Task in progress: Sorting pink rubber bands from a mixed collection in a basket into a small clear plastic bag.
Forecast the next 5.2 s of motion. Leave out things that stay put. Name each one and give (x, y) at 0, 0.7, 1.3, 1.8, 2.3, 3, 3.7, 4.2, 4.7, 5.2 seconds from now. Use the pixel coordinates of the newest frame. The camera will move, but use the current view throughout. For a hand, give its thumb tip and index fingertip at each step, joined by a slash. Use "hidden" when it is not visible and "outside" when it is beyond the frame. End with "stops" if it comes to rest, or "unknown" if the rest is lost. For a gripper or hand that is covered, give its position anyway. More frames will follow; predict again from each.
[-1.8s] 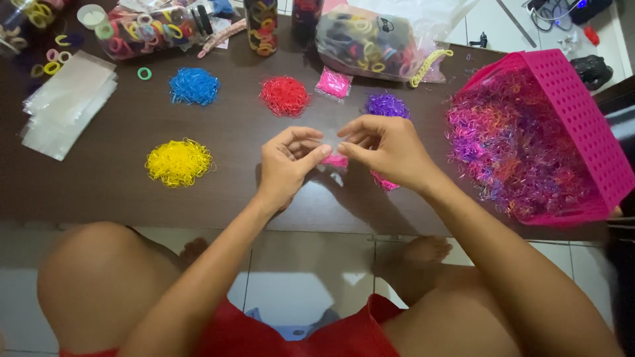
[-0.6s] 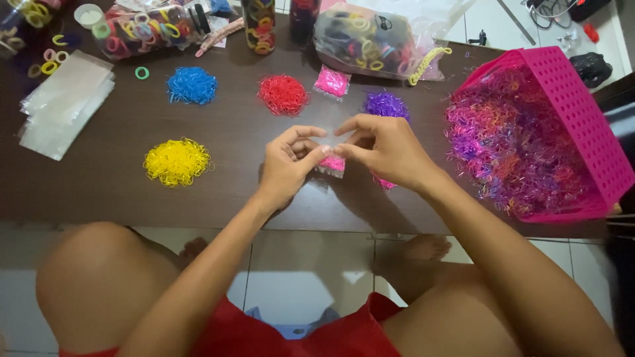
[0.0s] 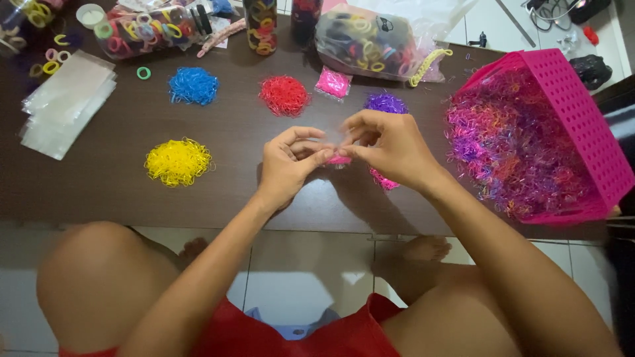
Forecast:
left hand: (332, 152)/(324, 133) (332, 155)/(322, 134) (333, 155)/(323, 132) (333, 160)/(324, 132) (336, 158)/(325, 135) (340, 164)/(330, 134) (326, 141)/(323, 132) (330, 147)/(326, 138) (329, 146)/(325, 137) (336, 156)/(332, 142)
right hand: (345, 154)/(343, 131) (354, 157)/(345, 130) (350, 160)/(344, 130) (348, 160)/(339, 133) (361, 156)/(351, 123) (357, 154)/(351, 119) (342, 147)/(343, 128) (352, 149)/(347, 121) (341, 145)/(349, 87) (350, 150)/(350, 128)

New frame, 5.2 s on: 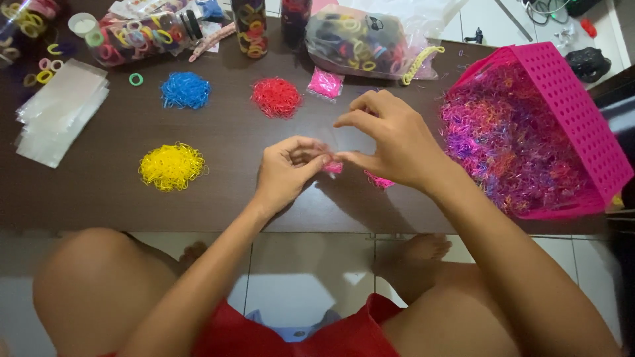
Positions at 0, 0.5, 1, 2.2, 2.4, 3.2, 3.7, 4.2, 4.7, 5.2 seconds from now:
small clear plastic bag of pink rubber bands: (332, 164) (334, 166) (335, 167) (335, 171) (337, 171) (339, 172) (332, 168) (335, 175) (328, 172) (323, 175)
left hand: (330, 159)/(326, 145) (331, 162)/(327, 148) (332, 164)/(328, 148) (331, 170)/(331, 159) (330, 169)/(334, 160) (333, 172)/(338, 159) (335, 172)/(336, 158) (337, 175)/(341, 177) (338, 176)/(339, 166) (340, 175)/(340, 180)
right hand: (342, 153)/(341, 131) (341, 152)/(336, 125) (333, 154)/(330, 116) (352, 144)/(355, 143) (356, 148)/(359, 149) (354, 153)/(353, 160) (352, 157)/(361, 171) (348, 160)/(354, 171) (348, 162)/(349, 167) (343, 170)/(344, 175)

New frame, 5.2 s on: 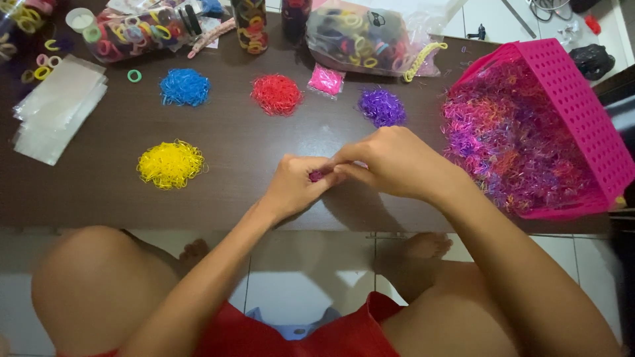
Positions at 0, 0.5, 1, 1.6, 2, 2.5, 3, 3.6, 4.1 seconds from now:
left hand: (340, 173)/(340, 178) (340, 177)/(341, 178) (334, 180)/(332, 179) (335, 181)/(337, 178) (335, 182)/(336, 170) (339, 181)/(341, 165) (328, 179)/(335, 155) (338, 175)/(338, 171) (334, 182)/(335, 162)

